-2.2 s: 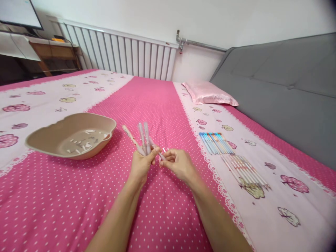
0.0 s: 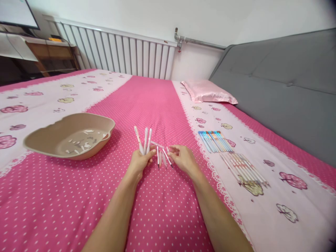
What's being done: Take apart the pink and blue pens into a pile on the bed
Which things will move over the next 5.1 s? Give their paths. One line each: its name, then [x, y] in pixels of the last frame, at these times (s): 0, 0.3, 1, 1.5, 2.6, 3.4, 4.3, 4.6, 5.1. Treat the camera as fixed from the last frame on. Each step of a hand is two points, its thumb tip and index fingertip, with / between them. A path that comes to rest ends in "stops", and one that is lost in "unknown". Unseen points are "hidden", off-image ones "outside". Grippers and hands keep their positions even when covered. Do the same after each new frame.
pink pen: [149, 140] [143, 141] [171, 141] [174, 143] [172, 141] [174, 142] [175, 143] stops
pink pen: [146, 140] [139, 140] [164, 141] [164, 143] [161, 142] [161, 144] [159, 143] [163, 144] [156, 142]
pale pink patterned pen: [139, 140] [133, 140] [155, 140] [158, 143] [157, 142] [157, 143] [153, 143] [157, 144] [150, 143]
left hand: [159, 151]/[156, 149] [152, 148]/[150, 149] [168, 153]/[168, 160] [171, 154]/[168, 159] [170, 153]/[170, 158] [171, 154]/[169, 160] [169, 155]/[167, 155] [167, 151]/[170, 158] [166, 152]/[165, 155]
right hand: [168, 153]/[168, 148] [170, 152]/[166, 146] [167, 143]/[168, 148] [168, 143]/[170, 147] [169, 146]/[172, 140] [167, 145]/[171, 144] [171, 143]/[175, 139] [173, 143]/[176, 138] [174, 141]/[178, 138]

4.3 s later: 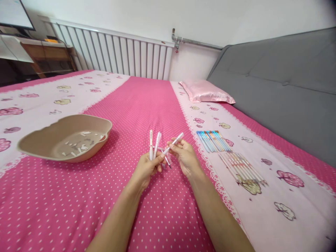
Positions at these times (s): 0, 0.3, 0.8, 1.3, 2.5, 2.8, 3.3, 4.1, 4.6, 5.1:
pink pen: [173, 144] [173, 145] [175, 144] [175, 144] [173, 143] [190, 143] [171, 152] hidden hidden hidden
pink pen: [157, 144] [160, 145] [154, 143] [154, 144] [154, 142] [145, 143] [151, 148] [166, 144] [172, 143] [172, 143]
pale pink patterned pen: [151, 144] [155, 145] [148, 144] [148, 144] [148, 143] [139, 143] [147, 147] [153, 142] [161, 147] [161, 147]
left hand: [167, 156]/[165, 156] [165, 152]/[168, 159] [164, 153]/[163, 156] [164, 152]/[163, 154] [161, 149]/[161, 156] [154, 148]/[154, 154] [154, 157]/[155, 160] [163, 152]/[165, 154] [168, 156]/[165, 156] [166, 155]/[167, 160]
right hand: [169, 144]/[173, 140] [171, 144]/[173, 139] [172, 142]/[176, 139] [173, 141]/[176, 137] [177, 138]/[182, 142] [188, 137]/[191, 142] [175, 148]/[173, 154] [165, 146]/[162, 150] [169, 141]/[170, 146] [168, 142]/[168, 146]

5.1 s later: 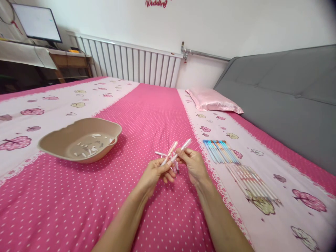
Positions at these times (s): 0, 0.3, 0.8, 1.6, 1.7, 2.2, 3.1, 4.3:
pink pen: [180, 150] [180, 153] [182, 152] [179, 152] [179, 149] [182, 151] [179, 154] [181, 161]
pale pink patterned pen: [169, 153] [172, 155] [164, 148] [168, 150] [168, 152] [169, 152] [169, 153] hidden
left hand: [174, 162]/[174, 168] [170, 162]/[176, 168] [169, 156]/[172, 158] [172, 158]/[178, 167] [174, 159]/[177, 169] [173, 160]/[177, 169] [174, 160]/[175, 173] unknown
right hand: [176, 149]/[176, 153] [180, 150]/[177, 149] [182, 147]/[180, 148] [181, 148]/[180, 145] [180, 148]/[180, 148] [179, 150]/[180, 146] [197, 145]/[199, 144] [183, 155]/[183, 156]

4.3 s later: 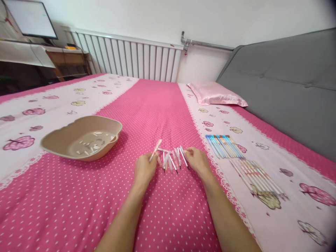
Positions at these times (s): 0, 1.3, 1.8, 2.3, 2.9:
right hand: [185, 150]/[184, 152] [178, 144]/[177, 146] [179, 144]/[179, 143] [180, 144]/[179, 142] [185, 141]/[186, 138]

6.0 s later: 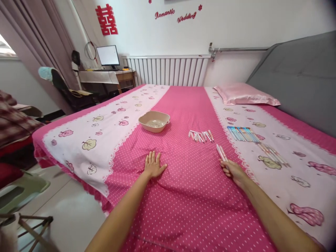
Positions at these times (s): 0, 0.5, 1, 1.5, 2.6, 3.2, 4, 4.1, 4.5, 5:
pink pen: [223, 154] [219, 150] [190, 141] [200, 146] [206, 146] [205, 146] [207, 143] stops
pair of pink pens: [220, 154] [216, 150] [187, 142] [196, 146] [194, 147] [195, 145] [188, 144] [188, 144] [189, 144] [191, 144]
left hand: [167, 165]/[159, 154] [171, 160]/[162, 151] [196, 144]/[196, 145] [203, 152]/[202, 152] [204, 154]/[201, 157] [201, 151]/[204, 157] [201, 150]/[198, 151] [202, 152]/[197, 150] [197, 147]/[198, 155] [198, 148]/[198, 156]
right hand: [221, 164]/[221, 162] [216, 156]/[217, 157] [189, 153]/[187, 146] [202, 146]/[201, 146] [203, 147]/[203, 148] [207, 144]/[205, 141] [207, 143]/[209, 142] stops

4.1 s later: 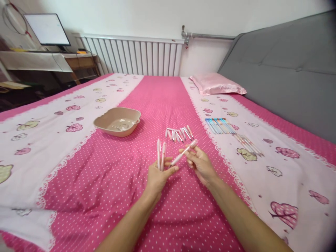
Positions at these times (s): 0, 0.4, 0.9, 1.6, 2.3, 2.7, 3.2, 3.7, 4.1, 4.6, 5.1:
pink pen: [184, 152] [184, 153] [185, 152] [185, 152] [183, 154] [178, 156] [181, 153] [164, 153] [159, 151] [180, 131] hidden
pair of pink pens: [161, 155] [163, 155] [165, 155] [163, 155] [160, 155] [162, 155] [163, 156] [153, 152] [150, 153] [154, 151] [169, 155]
left hand: [179, 166]/[173, 161] [172, 159]/[174, 168] [173, 161]/[175, 170] [173, 161]/[174, 169] [177, 164]/[173, 165] [170, 158]/[173, 170] [173, 161]/[172, 172] [163, 155]/[164, 165] [159, 154]/[164, 161] [160, 155]/[165, 158] [173, 165]/[178, 167]
right hand: [185, 152]/[187, 149] [185, 152]/[187, 149] [185, 153]/[187, 150] [184, 153]/[187, 150] [184, 153]/[187, 150] [197, 147]/[199, 145] [187, 145]/[191, 151] [183, 127]/[185, 133] [167, 143]/[168, 149] [179, 132]/[180, 137] [170, 157]/[171, 160]

